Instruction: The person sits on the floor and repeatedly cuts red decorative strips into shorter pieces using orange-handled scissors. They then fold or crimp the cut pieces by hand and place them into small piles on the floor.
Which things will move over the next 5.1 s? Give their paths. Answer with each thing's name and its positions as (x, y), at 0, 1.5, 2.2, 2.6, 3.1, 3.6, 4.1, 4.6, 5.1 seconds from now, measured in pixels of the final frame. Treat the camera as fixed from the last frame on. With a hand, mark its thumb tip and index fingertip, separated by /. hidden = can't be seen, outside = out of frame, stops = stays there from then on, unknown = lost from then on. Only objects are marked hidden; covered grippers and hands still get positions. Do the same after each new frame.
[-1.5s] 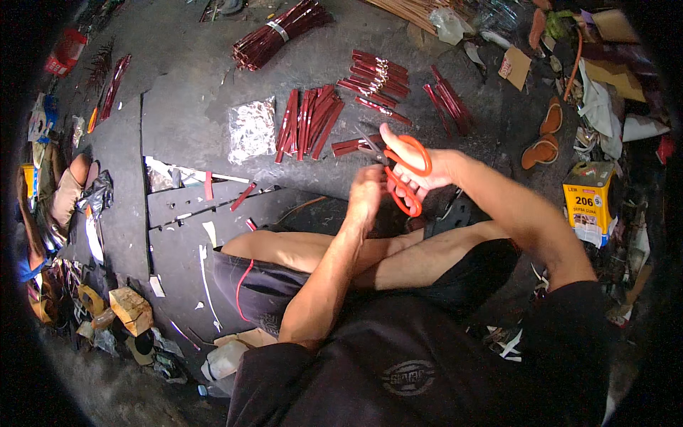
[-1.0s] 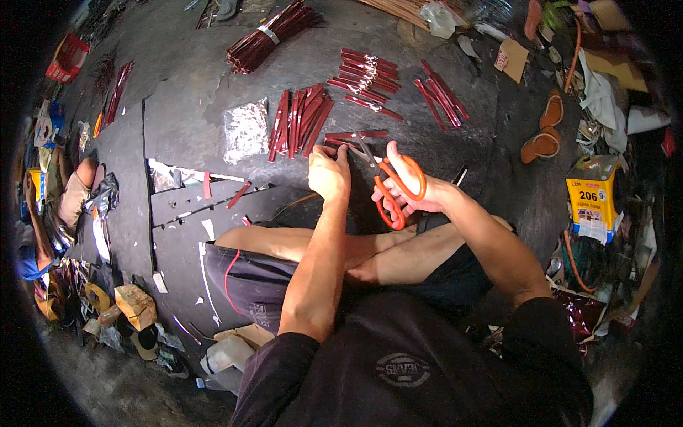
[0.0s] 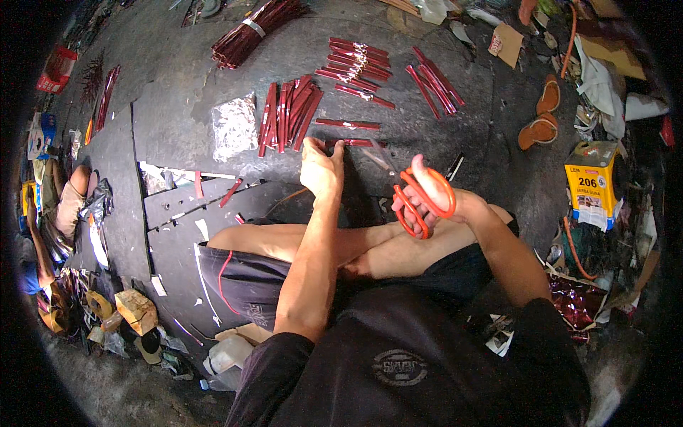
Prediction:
orange-handled scissors: (404, 184) (394, 156) (409, 185) (449, 198) (427, 142) (433, 139) stops
shiny dark red strip: (347, 142) (348, 140) (342, 149) (230, 127) (198, 161) (173, 169) (192, 167) (209, 160) (211, 166)
left hand: (341, 143)/(320, 147) (388, 161)/(400, 167) (355, 147)/(351, 147) (213, 126)/(220, 126) (187, 165)/(197, 158) (164, 177)/(172, 167) (183, 168)/(192, 159) (202, 158)/(207, 151) (199, 156)/(207, 147)
right hand: (417, 154)/(400, 209) (393, 104)/(398, 184) (420, 153)/(409, 213) (440, 190)/(431, 197) (416, 147)/(425, 127) (236, 120)/(232, 123) (233, 126)/(233, 119) (239, 136)/(239, 126) (245, 111)/(247, 111)

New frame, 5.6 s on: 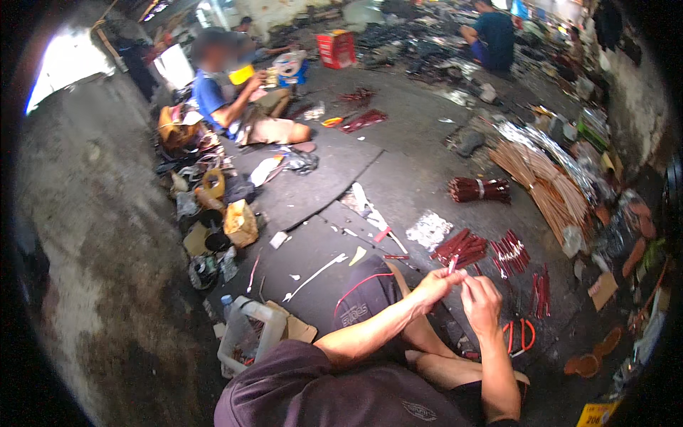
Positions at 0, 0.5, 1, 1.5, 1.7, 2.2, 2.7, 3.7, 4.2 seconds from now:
shiny dark red strip: (451, 268) (455, 287) (464, 293) (459, 293) (460, 288) (464, 287) (465, 287) (470, 293) (474, 277)
small silver metal buckle: hidden (474, 287) (475, 303) (479, 302) (480, 301) (483, 300) (482, 302) (513, 291) (486, 296)
left hand: (463, 272)/(463, 278) (469, 288)/(471, 294) (468, 299)/(468, 307) (468, 306)/(469, 305) (471, 306)/(471, 304) (479, 297)/(478, 300) (477, 296)/(476, 302) (479, 268)/(492, 268) (469, 265)/(476, 268)
right hand: (466, 287)/(468, 278) (473, 300)/(481, 289) (468, 318)/(480, 299) (468, 321)/(479, 304) (471, 315)/(481, 297) (486, 312)/(498, 300) (487, 311)/(493, 300) (519, 294)/(520, 291) (489, 308)/(493, 303)

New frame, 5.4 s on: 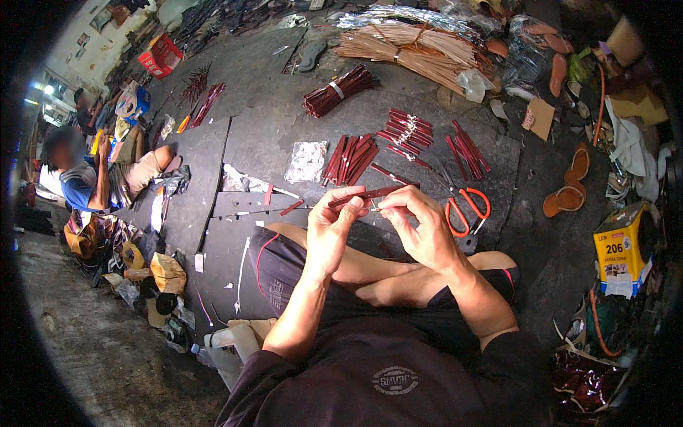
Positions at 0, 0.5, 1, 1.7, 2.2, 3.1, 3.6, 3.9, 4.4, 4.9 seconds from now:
shiny dark red strip: (367, 194) (374, 199) (378, 196) (378, 193) (373, 196) (372, 201) (373, 199) (369, 200) (371, 216) (373, 203)
small silver metal buckle: (374, 206) (379, 204) (376, 207) (377, 206) (374, 202) (374, 209) (375, 208) (371, 208) (372, 220) (375, 212)
left hand: (359, 200)/(363, 189) (371, 210)/(371, 194) (374, 216)/(367, 194) (374, 214)/(364, 190) (373, 215)/(365, 190) (373, 220)/(365, 198) (372, 218)/(364, 194) (373, 222)/(365, 199) (372, 231)/(369, 209) (376, 226)/(367, 202)
right hand: (389, 212)/(388, 205) (389, 211)/(390, 204) (389, 213)/(390, 203) (385, 211)/(389, 200) (384, 210)/(385, 199) (384, 217)/(386, 206) (387, 214)/(386, 202) (385, 215)/(382, 206) (384, 229)/(385, 208) (385, 220)/(388, 203)

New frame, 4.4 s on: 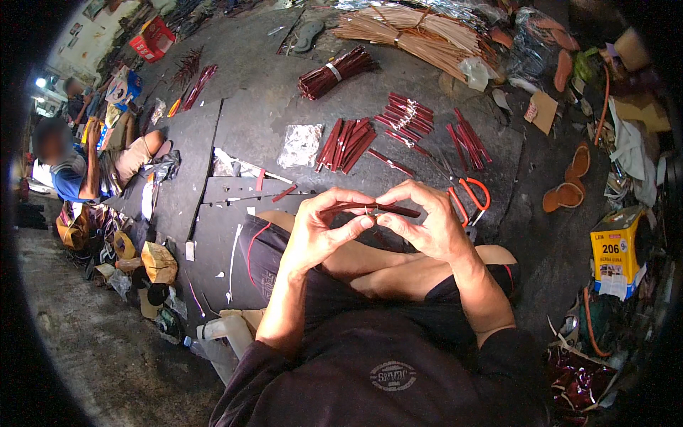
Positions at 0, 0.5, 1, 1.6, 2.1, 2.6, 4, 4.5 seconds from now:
shiny dark red strip: (370, 207) (373, 193) (372, 193) (372, 190) (374, 190) (371, 213) (361, 200) (358, 171)
small silver metal buckle: (371, 211) (375, 203) (375, 199) (371, 198) (375, 199) (371, 215) (363, 200) (359, 170)
left hand: (371, 223)/(368, 200) (376, 218)/(366, 192) (374, 214)/(366, 185) (359, 191)/(369, 180) (369, 204)/(370, 185) (370, 226)/(371, 203) (344, 196)/(345, 188) (318, 192)/(331, 184)
right hand: (384, 221)/(386, 199) (386, 212)/(390, 194) (390, 209)/(386, 198) (385, 208)/(384, 197) (388, 207)/(384, 197) (383, 224)/(386, 205) (395, 197)/(388, 195) (396, 187)/(381, 185)

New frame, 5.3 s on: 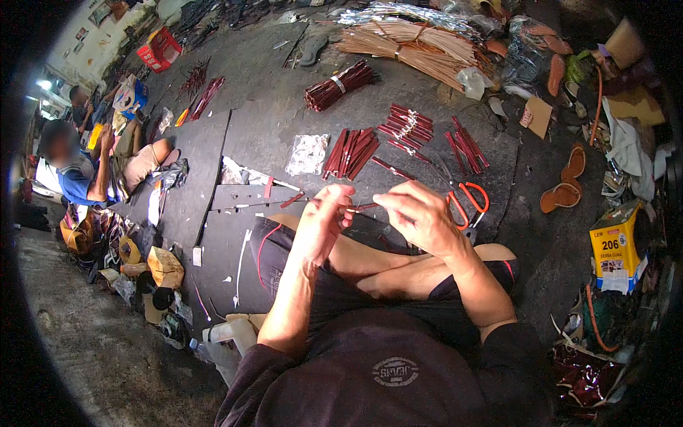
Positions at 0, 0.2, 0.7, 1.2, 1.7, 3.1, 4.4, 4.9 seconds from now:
shiny dark red strip: (361, 207) (360, 203) (373, 205) (373, 204) (374, 208) (378, 206) (364, 218) (372, 231)
small silver metal buckle: (362, 196) (361, 203) (369, 206) (377, 208) hidden hidden hidden (376, 234)
left hand: (328, 186)/(349, 187) (351, 196)/(350, 186) (368, 206)/(367, 197) (363, 201)/(367, 198) (370, 208)/(372, 201) (375, 207)/(374, 203) (367, 221)/(359, 194) (368, 235)/(356, 198)
right hand: (389, 209)/(382, 196) (383, 210)/(381, 195) (386, 212)/(383, 205) (386, 213)/(379, 202) (384, 212)/(382, 206) (385, 214)/(387, 210) (375, 225)/(381, 220) (414, 244)/(409, 236)

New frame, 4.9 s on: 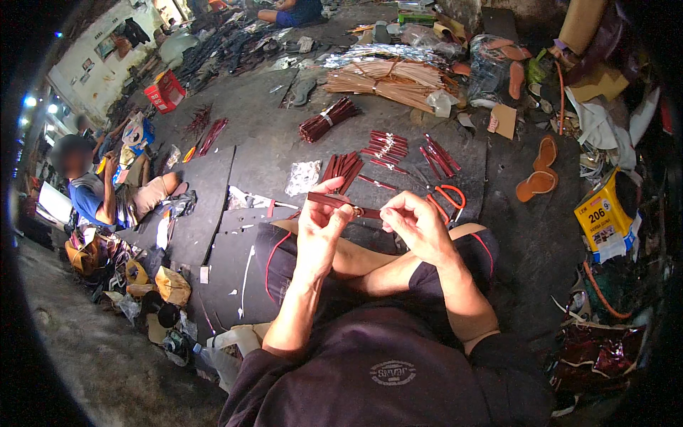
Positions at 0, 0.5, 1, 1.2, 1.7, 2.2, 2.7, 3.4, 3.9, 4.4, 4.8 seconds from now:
shiny dark red strip: (354, 210) (363, 218) (381, 129) (390, 134) (399, 134) stops
small silver metal buckle: (357, 212) (363, 218) (381, 129) (389, 134) (399, 134) stops
left hand: (349, 205)/(338, 182) (331, 209)/(338, 207) (319, 182)/(323, 180) (327, 200)/(326, 196) (341, 210)/(339, 207) (344, 214)/(341, 210) stops
right hand: (387, 214)/(384, 211) (393, 219)/(388, 215) (404, 143)/(402, 142) (405, 143)/(402, 143) (415, 135)/(417, 134) (406, 152)/(410, 151) (395, 193)/(398, 185) (401, 185)/(407, 182) (391, 197)/(394, 189) (421, 168)/(428, 167) (430, 156)/(433, 156)

